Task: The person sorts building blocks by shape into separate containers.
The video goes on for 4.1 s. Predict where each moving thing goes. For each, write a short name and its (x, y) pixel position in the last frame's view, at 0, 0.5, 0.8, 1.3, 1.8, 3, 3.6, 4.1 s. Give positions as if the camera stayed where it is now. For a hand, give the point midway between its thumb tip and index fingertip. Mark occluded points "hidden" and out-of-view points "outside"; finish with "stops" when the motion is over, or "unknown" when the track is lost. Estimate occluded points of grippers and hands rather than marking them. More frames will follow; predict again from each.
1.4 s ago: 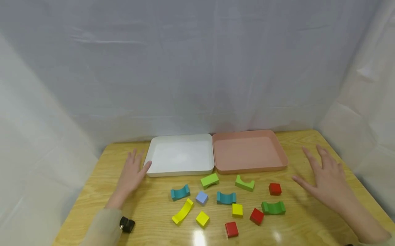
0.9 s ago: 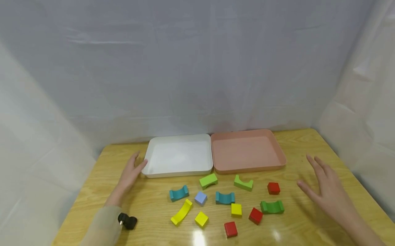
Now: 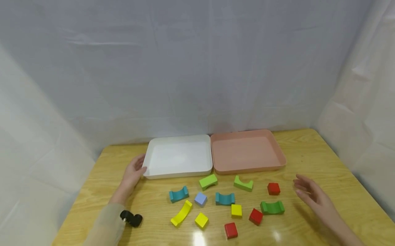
dark green arch block: (272, 208) (272, 208) (272, 208) (272, 208) (272, 208) (274, 207) (267, 189) (256, 177)
right hand: (288, 180) (280, 186) (277, 190) (271, 196) (270, 203) (272, 200) (265, 185) (252, 173)

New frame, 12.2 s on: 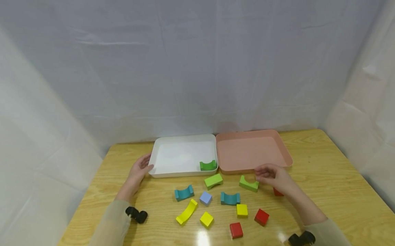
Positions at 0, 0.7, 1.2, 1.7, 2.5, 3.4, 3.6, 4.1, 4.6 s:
lime green arch block: (249, 184) (249, 184) (249, 184) (249, 184) (249, 182) (246, 179) (245, 177) (240, 173) (235, 167)
right hand: (248, 172) (247, 178) (247, 182) (248, 182) (248, 180) (244, 176) (243, 175) (238, 171) (234, 166)

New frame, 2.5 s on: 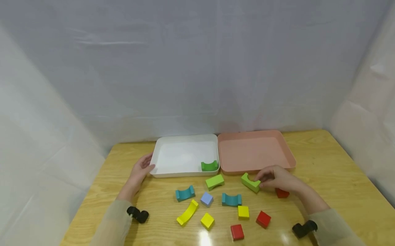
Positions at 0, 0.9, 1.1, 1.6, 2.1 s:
lime green arch block: (251, 183) (247, 180) (246, 178) (242, 174) (236, 168)
right hand: (249, 181) (246, 177) (245, 176) (240, 171) (235, 166)

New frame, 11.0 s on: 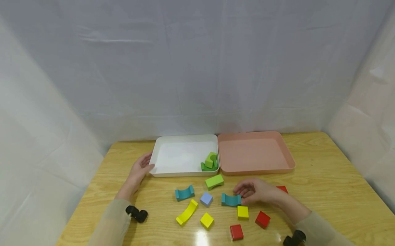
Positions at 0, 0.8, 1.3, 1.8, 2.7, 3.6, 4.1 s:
right hand: (230, 194) (229, 195) (230, 196) (230, 195) (230, 195) (230, 189) (229, 186)

